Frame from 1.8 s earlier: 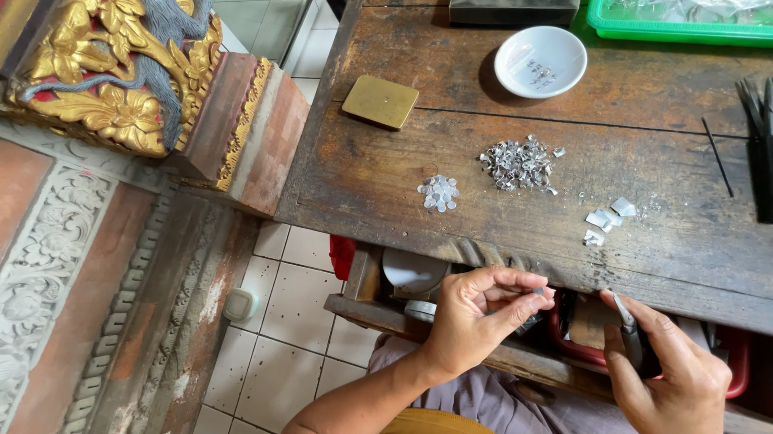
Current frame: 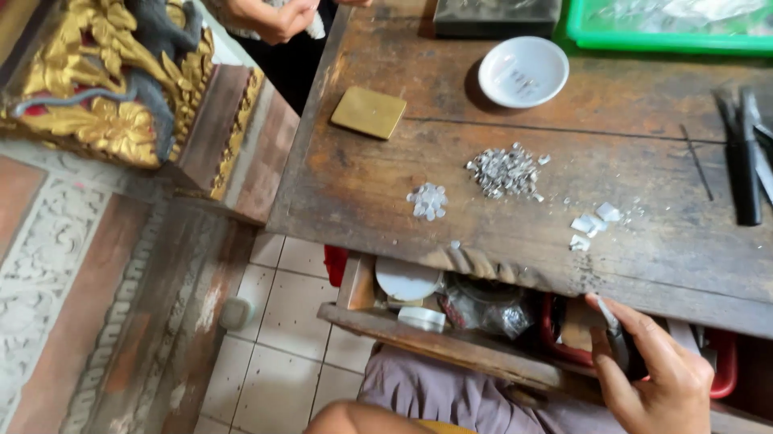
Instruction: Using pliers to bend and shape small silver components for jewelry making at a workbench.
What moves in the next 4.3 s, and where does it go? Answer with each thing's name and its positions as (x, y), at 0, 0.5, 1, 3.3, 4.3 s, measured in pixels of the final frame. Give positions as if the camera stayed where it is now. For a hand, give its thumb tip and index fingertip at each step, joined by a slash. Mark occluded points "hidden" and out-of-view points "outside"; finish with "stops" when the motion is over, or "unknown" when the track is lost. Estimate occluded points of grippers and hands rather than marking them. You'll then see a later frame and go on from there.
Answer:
black-handled metal snips: (618, 342) (604, 338) (601, 337) (674, 257) (674, 257)
pointed jewelry pliers: (751, 154) (751, 154) (751, 154) (721, 361) (594, 353)
small silver hook clasp: hidden hidden (402, 141) hidden (522, 317)
right hand: (599, 337)/(595, 301) (597, 342)/(592, 299) (589, 332)/(587, 296) (731, 386)/(694, 371) (572, 335)/(574, 322)

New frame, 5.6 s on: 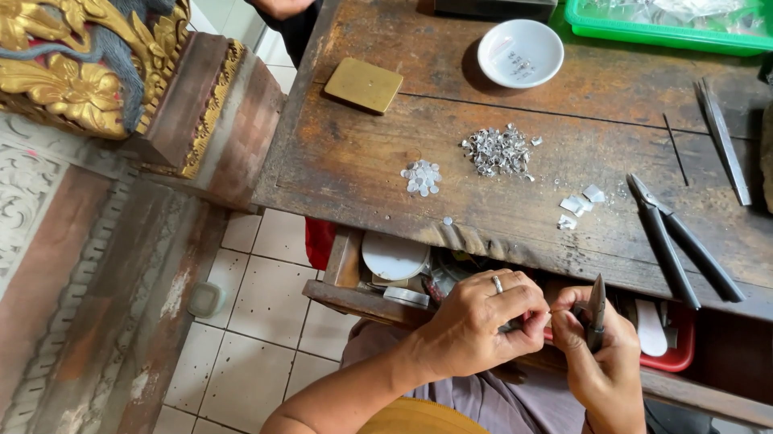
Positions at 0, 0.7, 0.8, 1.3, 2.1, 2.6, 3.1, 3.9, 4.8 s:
pointed jewelry pliers: (595, 313) (601, 317) (603, 316) (608, 318) (607, 317) (601, 323) (579, 333) (588, 325) (589, 327)
left hand: (541, 308)/(537, 315) (542, 308)/(540, 309) (542, 306)/(538, 309) (539, 302)/(532, 310) (537, 303)/(535, 309) (527, 305)/(523, 311) (525, 304)/(519, 316) (544, 313)/(545, 300) (537, 307)/(544, 297)
right hand: (561, 312)/(557, 310) (565, 314)/(561, 312) (565, 314)/(563, 310) (566, 314)/(565, 310) (566, 312)/(566, 308) (558, 312)/(551, 300) (541, 324)/(537, 322) (558, 318)/(554, 325) (556, 318)/(553, 325)

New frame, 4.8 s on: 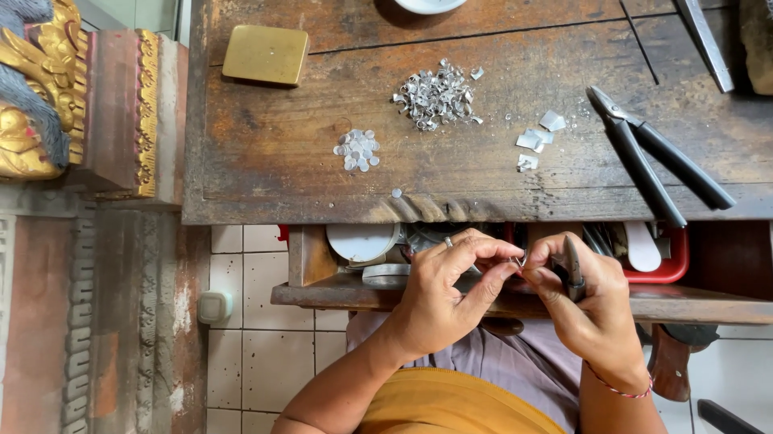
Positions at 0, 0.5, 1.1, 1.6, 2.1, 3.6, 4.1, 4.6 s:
pointed jewelry pliers: (574, 269) (575, 267) (579, 267) (581, 275) (581, 278) (557, 275) (555, 272) (558, 285)
silver chain bracelet: hidden hidden hidden hidden hidden hidden (433, 181) (409, 154)
small silver hook clasp: (518, 260) (518, 262) (519, 268) (523, 278) (521, 278) (505, 273) (503, 271) (505, 282)
left hand: (509, 266)/(516, 253) (511, 268)/(514, 257) (506, 275)/(512, 259) (515, 286)/(512, 274) (513, 287)/(514, 269) unknown
right hand: (537, 266)/(535, 274) (536, 266)/(535, 274) (535, 267)/(538, 269) (538, 276)/(539, 278) (534, 278)/(537, 280) (527, 279)/(530, 289) (524, 278)/(524, 280) (524, 289)/(526, 289)

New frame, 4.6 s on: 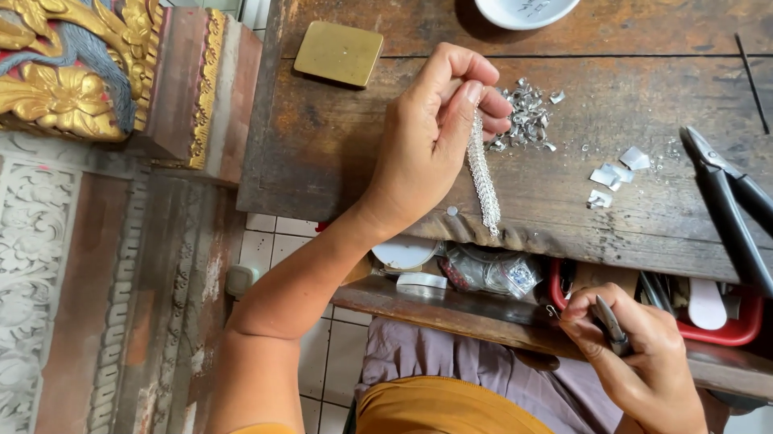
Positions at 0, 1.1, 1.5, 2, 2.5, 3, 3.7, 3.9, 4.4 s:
pointed jewelry pliers: (610, 325) (615, 309) (610, 310) (606, 314) (601, 314) (600, 318) (599, 319) (604, 316) (631, 300)
silver chain bracelet: (482, 172) (478, 167) (468, 155) (471, 165) (457, 148) (454, 143) (462, 151) (458, 151) (445, 154)
small silver hook clasp: (551, 311) (557, 299) (552, 299) (549, 301) (546, 302) (545, 305) (546, 306) (548, 303) (562, 291)
left hand: (477, 86)/(492, 90) (465, 98)/(459, 71) (437, 87)/(452, 70) (458, 136)/(471, 118) (484, 229)/(510, 207) (475, 203)/(499, 186) (479, 235)/(487, 224) (476, 226)/(487, 221) (476, 228)/(493, 215)
right hand: (572, 323)/(574, 323) (573, 309)/(579, 317) (575, 312)/(575, 315) (568, 316)/(571, 319) (565, 317)/(568, 318) (566, 320)/(570, 322) (565, 321)/(569, 322) (569, 315)/(569, 316) (577, 302)/(584, 301)

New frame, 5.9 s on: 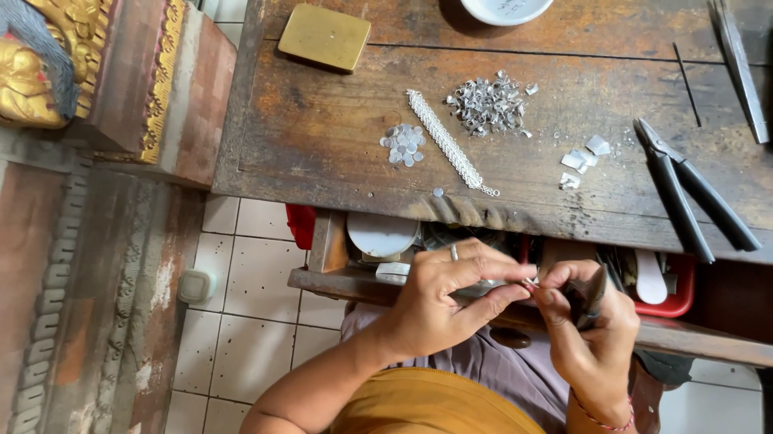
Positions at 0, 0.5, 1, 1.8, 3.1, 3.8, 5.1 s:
pointed jewelry pliers: (592, 298) (602, 280) (591, 280) (635, 271) (618, 274) (611, 280) (589, 290)
silver chain bracelet: (446, 142) (439, 129) (430, 56) (521, 271) (528, 266) hidden (514, 272)
small silver hook clasp: (531, 282) (535, 260) (532, 260) (554, 260) (549, 271) (549, 285) (538, 277)
left hand: (521, 288)/(526, 264) (477, 169)/(478, 191) outside (541, 275)/(535, 259) (546, 271)/(552, 263) (541, 279)/(551, 277) (529, 275)/(529, 277)
right hand: (548, 285)/(550, 287) (555, 270)/(555, 269) (550, 272)/(551, 271) (571, 265)/(573, 273) (562, 272)/(564, 273) (552, 284)/(553, 282) (543, 279)/(547, 286)

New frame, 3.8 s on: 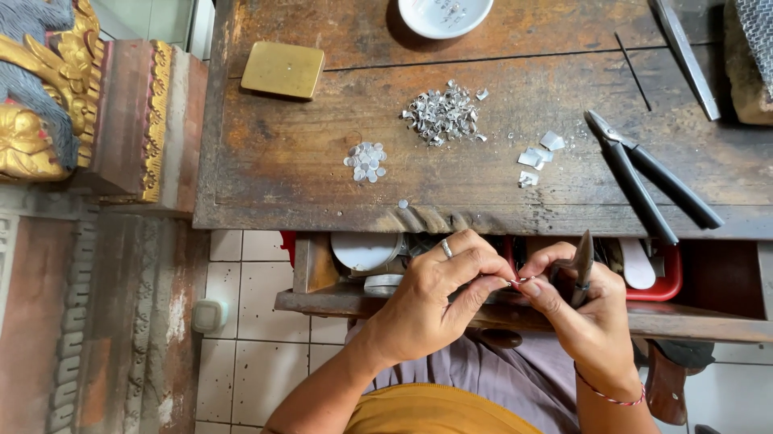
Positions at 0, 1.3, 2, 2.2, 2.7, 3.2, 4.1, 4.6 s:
pointed jewelry pliers: (581, 269) (562, 281) (549, 305) (541, 315) (536, 326) (536, 323) (546, 326) (557, 332)
silver chain bracelet: hidden (470, 273) (454, 296) hidden hidden hidden hidden hidden
small silver hook clasp: (517, 281) (507, 274) (486, 273) (485, 280) (483, 296) (494, 292) (520, 294) (528, 301)
left hand: (501, 277)/(512, 274) (493, 273)/(493, 276) (465, 268)/(462, 283) (466, 277)/(466, 291) (474, 290)/(469, 301) (477, 292)/(470, 304) (504, 296)/(497, 309) (514, 300)/(508, 311)
right hand: (524, 279)/(527, 277) (516, 275)/(521, 282) (527, 325)/(502, 317) (523, 338)/(493, 322) (519, 353)/(487, 335) (519, 348)/(504, 353) (535, 317)/(534, 299) (537, 335)/(531, 322)

